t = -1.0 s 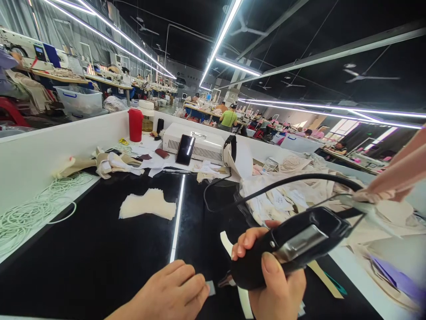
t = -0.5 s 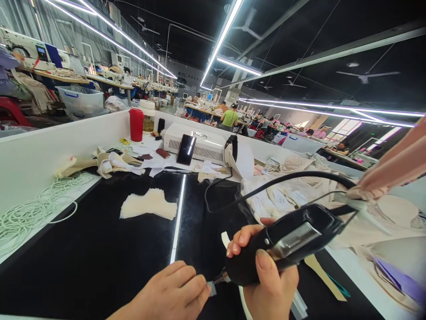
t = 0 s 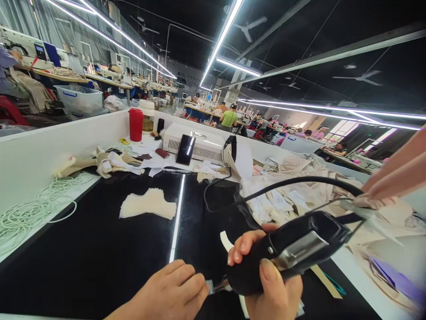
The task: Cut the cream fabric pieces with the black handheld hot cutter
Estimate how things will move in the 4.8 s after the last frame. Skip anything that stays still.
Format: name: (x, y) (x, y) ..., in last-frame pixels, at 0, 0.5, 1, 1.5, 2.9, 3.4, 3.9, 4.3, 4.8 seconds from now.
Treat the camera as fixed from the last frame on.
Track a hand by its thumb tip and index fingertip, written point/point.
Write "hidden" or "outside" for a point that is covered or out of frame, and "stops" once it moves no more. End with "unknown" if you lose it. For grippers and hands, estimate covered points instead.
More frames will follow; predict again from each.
black handheld hot cutter: (288, 252) (290, 241) (237, 247) (209, 244) (191, 248) (200, 249) (208, 250) (236, 230) (217, 225)
thin translucent cream fabric piece: (209, 287) (209, 288) (167, 284) (163, 287) (141, 308) (138, 309) (149, 298) (165, 286) (165, 283)
left hand: (213, 313)/(208, 289) outside/(211, 290) outside/(153, 286) (140, 308)/(144, 300) (129, 319)/(137, 312) (121, 314)/(127, 315) (128, 305)/(134, 310) (153, 300)/(174, 268) (148, 317)/(178, 265)
right hand: (265, 249)/(264, 229) (260, 249)/(266, 221) (205, 251)/(220, 221) (177, 251)/(195, 220) (156, 260)/(179, 226) unknown

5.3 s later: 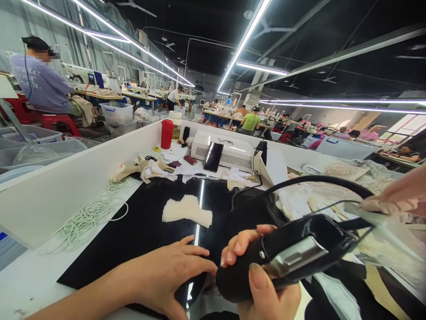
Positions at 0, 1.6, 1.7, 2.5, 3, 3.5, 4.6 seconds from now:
black handheld hot cutter: (285, 255) hidden (326, 266) (330, 258) (324, 257) (326, 269) (352, 292)
thin translucent cream fabric piece: (208, 298) (216, 278) (218, 278) (228, 284) (227, 281) (227, 281) (232, 286)
left hand: outside/(221, 277) (195, 263)/(199, 270) (191, 254)/(203, 264) (225, 306)/(240, 281) outside/(242, 284) outside/(245, 289) (226, 313)/(240, 281)

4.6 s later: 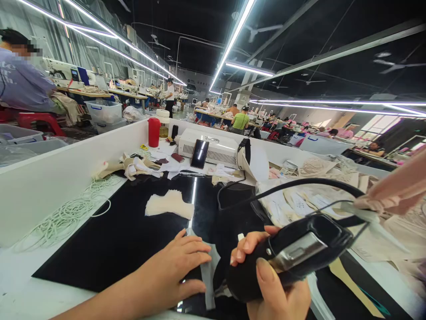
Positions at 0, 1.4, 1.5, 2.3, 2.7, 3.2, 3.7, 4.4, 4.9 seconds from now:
black handheld hot cutter: (288, 255) (275, 244) (271, 248) (285, 242) (291, 240) (293, 241) (309, 241) (310, 233) (310, 221)
thin translucent cream fabric piece: (209, 269) (212, 270) (212, 270) (209, 273) (208, 281) (211, 280) (214, 279) (209, 276) (207, 270)
left hand: (202, 294)/(215, 265) (198, 308)/(211, 286) (198, 311)/(211, 286) outside/(214, 288) (211, 319)/(224, 285) outside/(225, 285) (208, 313)/(225, 289) (198, 267)/(206, 260) (199, 261)/(202, 261)
right hand: (259, 249)/(265, 232) (257, 235)/(269, 222) (258, 241)/(268, 226) unknown

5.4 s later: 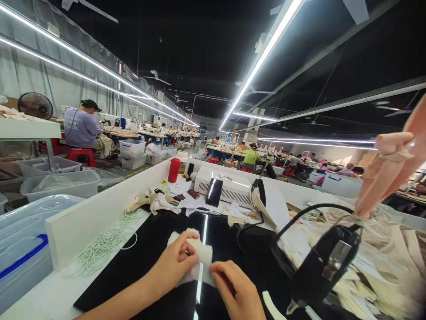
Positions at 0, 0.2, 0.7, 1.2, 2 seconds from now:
thin translucent cream fabric piece: (201, 262) (193, 245) (190, 243) stops
left hand: (196, 258)/(199, 241) (190, 234)/(195, 222) (188, 235)/(195, 225) (211, 269)/(220, 272) outside
right hand: (212, 266)/(207, 272) (204, 246)/(201, 250) (202, 247)/(198, 248) outside outside

